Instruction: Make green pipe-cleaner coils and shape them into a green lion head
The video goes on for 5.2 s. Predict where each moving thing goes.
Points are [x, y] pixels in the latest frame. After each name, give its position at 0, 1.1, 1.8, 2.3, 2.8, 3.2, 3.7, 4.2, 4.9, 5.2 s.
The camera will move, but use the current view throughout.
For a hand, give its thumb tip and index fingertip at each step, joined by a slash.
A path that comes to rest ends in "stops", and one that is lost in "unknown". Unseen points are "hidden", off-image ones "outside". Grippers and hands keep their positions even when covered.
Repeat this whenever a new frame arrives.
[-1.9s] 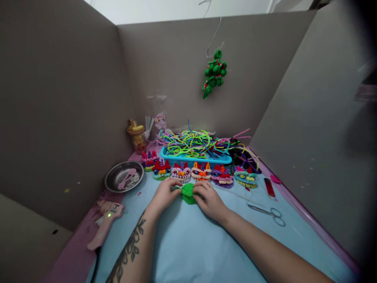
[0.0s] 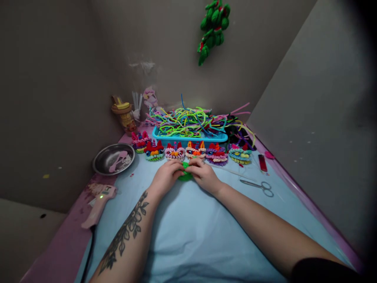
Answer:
left hand: [183, 172]/[186, 171] [182, 170]/[185, 169] [171, 169]/[175, 167] [170, 171]/[173, 171] [172, 170]/[173, 171] [173, 170]/[174, 171] [174, 174]/[175, 171] [178, 162]/[176, 163] [174, 159]/[176, 158] [174, 160]/[178, 159]
right hand: [191, 171]/[184, 173] [189, 172]/[185, 171] [188, 173]/[184, 174] [188, 173]/[183, 175] [189, 171]/[185, 174] [189, 172]/[184, 175] [190, 172]/[186, 174] [192, 166]/[191, 165] [192, 168]/[189, 167] [192, 168]/[188, 167]

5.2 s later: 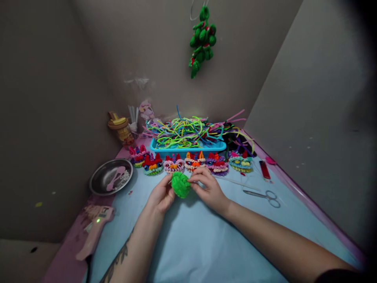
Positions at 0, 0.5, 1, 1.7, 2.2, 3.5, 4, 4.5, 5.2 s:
green pipe-cleaner coil: [180, 185] [173, 135] [179, 131] [177, 132] [171, 124] [176, 131] [179, 135] [179, 136] [173, 127]
left hand: [174, 174]/[177, 173] [165, 127]/[165, 128] [181, 131]/[178, 127] [175, 129]/[178, 128] [177, 131]/[181, 131] [181, 137]/[183, 140] [180, 135]/[183, 136] [178, 134]/[183, 134] [178, 132]/[180, 131]
right hand: [192, 183]/[188, 182] [184, 143]/[184, 143] [183, 129]/[178, 123] [182, 131]/[178, 129] [183, 130]/[181, 132] [186, 132]/[185, 136] [185, 131]/[184, 132] stops

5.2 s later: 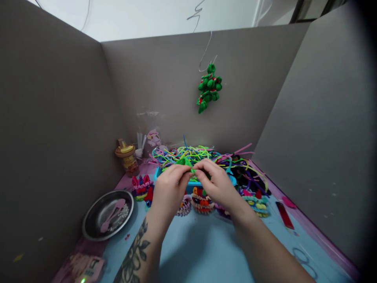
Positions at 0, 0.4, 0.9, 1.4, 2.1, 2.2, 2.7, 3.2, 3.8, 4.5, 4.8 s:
left hand: [190, 173]/[192, 171] [190, 175]/[192, 171] [189, 176]/[193, 173] [190, 171]/[194, 171] [189, 173]/[188, 160] [189, 173]/[189, 162] [188, 173]/[189, 169] [188, 174]/[188, 170] [189, 174]/[188, 170] [188, 172]/[186, 167] [190, 172]/[187, 167]

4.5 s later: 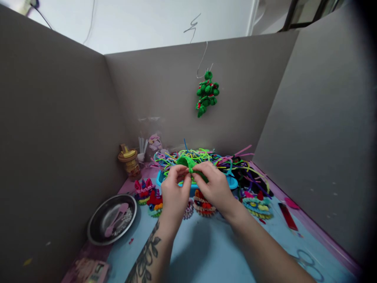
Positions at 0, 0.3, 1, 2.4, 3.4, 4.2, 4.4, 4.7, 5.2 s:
green pipe-cleaner coil: [186, 165] [187, 166] [184, 170] [191, 188] [194, 187] [194, 188] [192, 187] [191, 189] [189, 191]
left hand: [189, 175]/[187, 170] [191, 175]/[188, 170] [191, 174]/[189, 172] [190, 177]/[193, 177] [189, 178]/[191, 176] [189, 178]/[191, 179] [187, 178]/[190, 178] [185, 179]/[188, 181] [184, 181]/[187, 184]
right hand: [195, 173]/[192, 173] [196, 172]/[196, 175] [196, 171]/[195, 175] [195, 176]/[193, 178] [195, 174]/[193, 175] [198, 176]/[193, 178] [196, 178]/[190, 177] [194, 177]/[189, 178] [192, 181]/[191, 184]

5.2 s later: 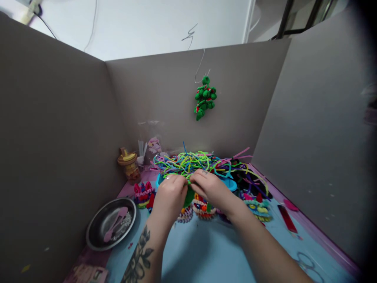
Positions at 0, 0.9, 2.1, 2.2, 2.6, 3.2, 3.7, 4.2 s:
green pipe-cleaner coil: [188, 193] [189, 186] [186, 171] [185, 171] [185, 171] [181, 172] [186, 172] [187, 172]
left hand: [183, 184]/[186, 187] [183, 180]/[187, 182] [186, 174]/[187, 177] [191, 176]/[188, 176] [184, 171]/[182, 173] [185, 172]/[180, 172] [188, 173]/[185, 171] [194, 177]/[188, 172]
right hand: [191, 183]/[190, 187] [191, 184]/[189, 181] [198, 166]/[195, 170] [198, 166]/[195, 171] [203, 162]/[198, 167] [193, 177]/[187, 172] [200, 173]/[192, 174] [197, 175]/[191, 176]

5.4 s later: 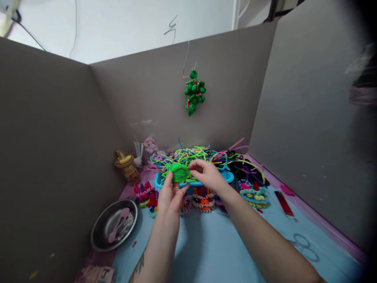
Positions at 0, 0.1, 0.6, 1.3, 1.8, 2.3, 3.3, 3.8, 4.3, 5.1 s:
green pipe-cleaner coil: [178, 173] [179, 173] [178, 173] [188, 172] [190, 174] [189, 175] [184, 167] [192, 172] [189, 167] [191, 170]
left hand: [172, 171]/[173, 170] [172, 171]/[173, 170] [173, 171]/[172, 170] [192, 175]/[185, 173] [193, 175]/[186, 174] [190, 174]/[185, 173] [176, 171]/[177, 165] [192, 184]/[199, 179] [189, 182]/[195, 179] [189, 180]/[192, 175]
right hand: [191, 172]/[189, 170] [190, 174]/[190, 171] [192, 176]/[189, 176] [189, 168]/[192, 167] [190, 170]/[196, 174] [191, 168]/[195, 173] [193, 166]/[193, 159] [198, 161]/[191, 163] [196, 169]/[196, 167] [199, 162]/[201, 159]

